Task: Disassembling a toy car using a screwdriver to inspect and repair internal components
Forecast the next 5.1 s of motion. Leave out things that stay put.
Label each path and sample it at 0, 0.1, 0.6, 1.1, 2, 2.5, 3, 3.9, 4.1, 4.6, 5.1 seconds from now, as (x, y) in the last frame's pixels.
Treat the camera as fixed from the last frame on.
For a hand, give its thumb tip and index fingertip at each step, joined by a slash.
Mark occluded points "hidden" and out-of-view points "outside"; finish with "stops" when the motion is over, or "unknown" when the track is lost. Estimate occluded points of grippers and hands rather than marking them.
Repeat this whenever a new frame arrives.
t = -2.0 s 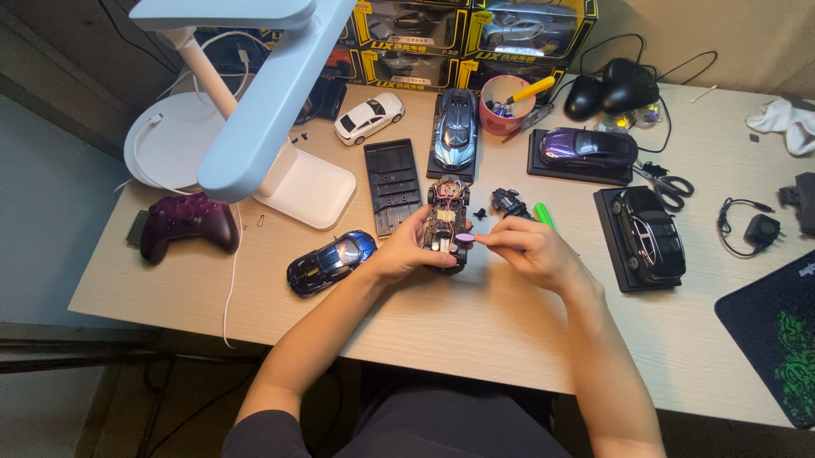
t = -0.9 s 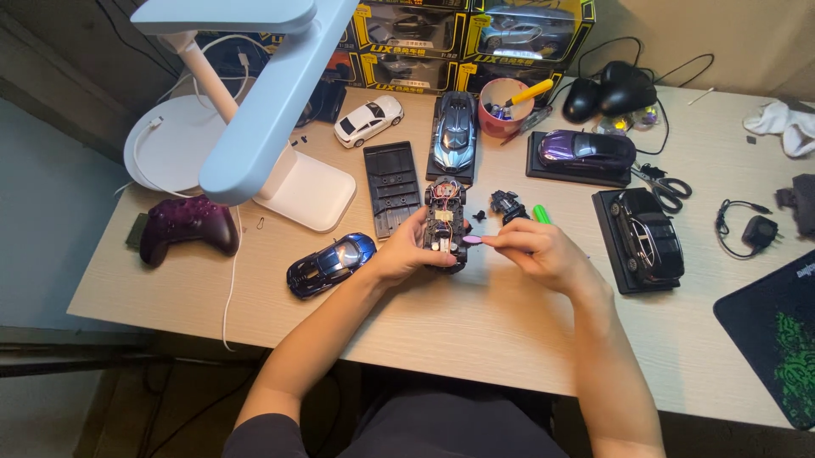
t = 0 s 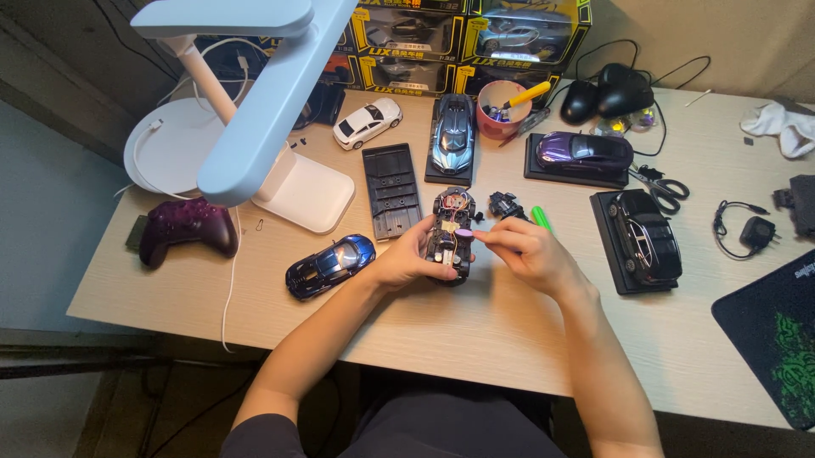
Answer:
purple and black toothbrush: (503, 243) (505, 237) (506, 240) (506, 249) (496, 247) (489, 243) (490, 233) (484, 240) (475, 256) (485, 237) (487, 234)
left hand: (461, 285)/(462, 227) (460, 281)/(460, 222) (458, 286)/(463, 225) (457, 282)/(462, 223) (457, 293)/(464, 231) (455, 287)/(453, 241) (456, 280)/(458, 239) stops
right hand: (487, 241)/(478, 240) (491, 238)/(483, 236) (489, 240)/(480, 238) (488, 251)/(480, 251) (496, 251)/(485, 217) (486, 244)/(476, 239) (489, 235)/(483, 234) (481, 245)/(476, 248) (474, 258)/(471, 260) (482, 242)/(476, 244) (483, 238)/(475, 239)

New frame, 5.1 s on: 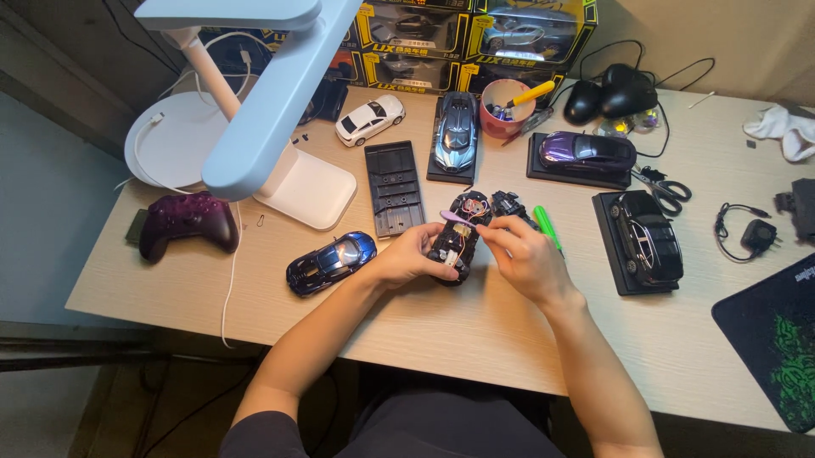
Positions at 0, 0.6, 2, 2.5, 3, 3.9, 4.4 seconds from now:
black toy car chassis with exposed wiring: (460, 238) (459, 235) (465, 234) (454, 222) (466, 237) (449, 218) (448, 216)
purple and black toothbrush: (490, 233) (494, 232) (530, 217) (526, 216) (523, 216) (528, 217) (510, 238)
left hand: (458, 280)/(462, 239) (459, 278)/(463, 233) (451, 278)/(459, 214) (452, 262)/(450, 199) (458, 281)/(466, 215) (452, 256)/(446, 195) (450, 253)/(442, 193)
right hand: (486, 237)/(478, 238) (494, 234)/(485, 234) (528, 218)/(523, 213) (525, 220)/(519, 213) (523, 219)/(515, 211) (526, 220)/(520, 213) (509, 241)/(504, 238)

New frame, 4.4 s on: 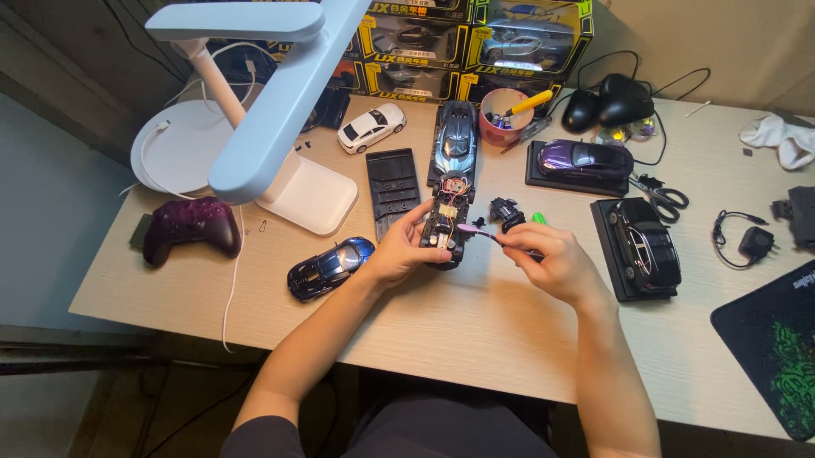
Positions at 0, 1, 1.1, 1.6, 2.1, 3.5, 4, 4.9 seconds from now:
black toy car chassis with exposed wiring: (447, 221) (438, 210) (439, 210) (442, 213) (442, 210) (438, 207) (442, 211) (435, 205)
purple and black toothbrush: (508, 243) (503, 249) (502, 242) (506, 229) (481, 243) (504, 244) (484, 254) (505, 246)
left hand: (449, 258)/(441, 199) (448, 252)/(431, 192) (449, 252)/(434, 193) (451, 245)/(438, 196) (429, 219)/(440, 196) (421, 213)/(433, 194) (429, 217)/(438, 199) (422, 214)/(430, 195)
right hand: (507, 245)/(503, 243) (500, 252)/(496, 251) (501, 244)/(497, 239) (507, 233)/(500, 222) (481, 252)/(469, 236) (504, 250)/(499, 246) (480, 257)/(475, 260) (506, 250)/(501, 251)

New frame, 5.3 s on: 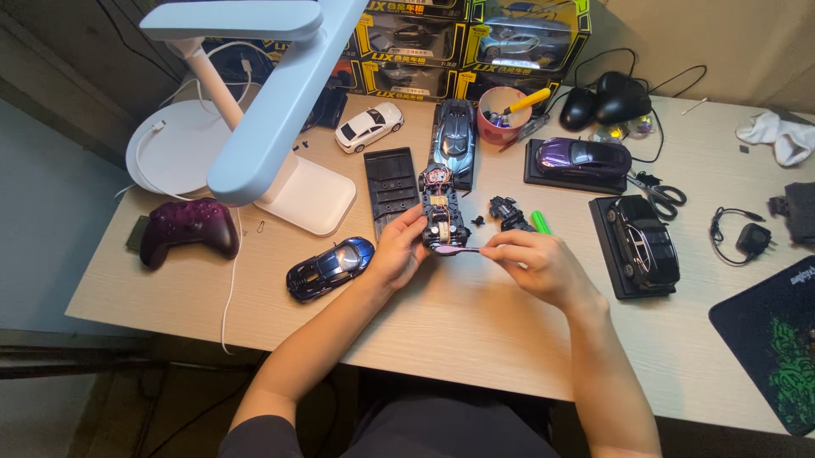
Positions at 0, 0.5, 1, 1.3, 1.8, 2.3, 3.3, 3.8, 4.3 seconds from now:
black toy car chassis with exposed wiring: (442, 209) (447, 213) (455, 223) (448, 217) (464, 237) (469, 250) (440, 226) (463, 281) (466, 278)
purple and black toothbrush: (492, 253) (505, 227) (512, 223) (534, 213) (523, 219) (529, 219) (514, 258) (531, 217) (547, 199)
left hand: (428, 218)/(437, 199) (431, 221)/(441, 202) (438, 229)/(451, 211) (431, 223)/(444, 206) (447, 239)/(462, 224) (448, 248)/(465, 233) (446, 241)/(434, 211) (471, 323)/(456, 268) (449, 307)/(450, 253)
right hand: (492, 255)/(486, 260) (505, 235)/(499, 229) (511, 231)/(506, 225) (532, 225)/(532, 214) (524, 225)/(518, 210) (532, 221)/(520, 214) (506, 258)/(505, 233) (527, 221)/(537, 198) (539, 210)/(553, 190)

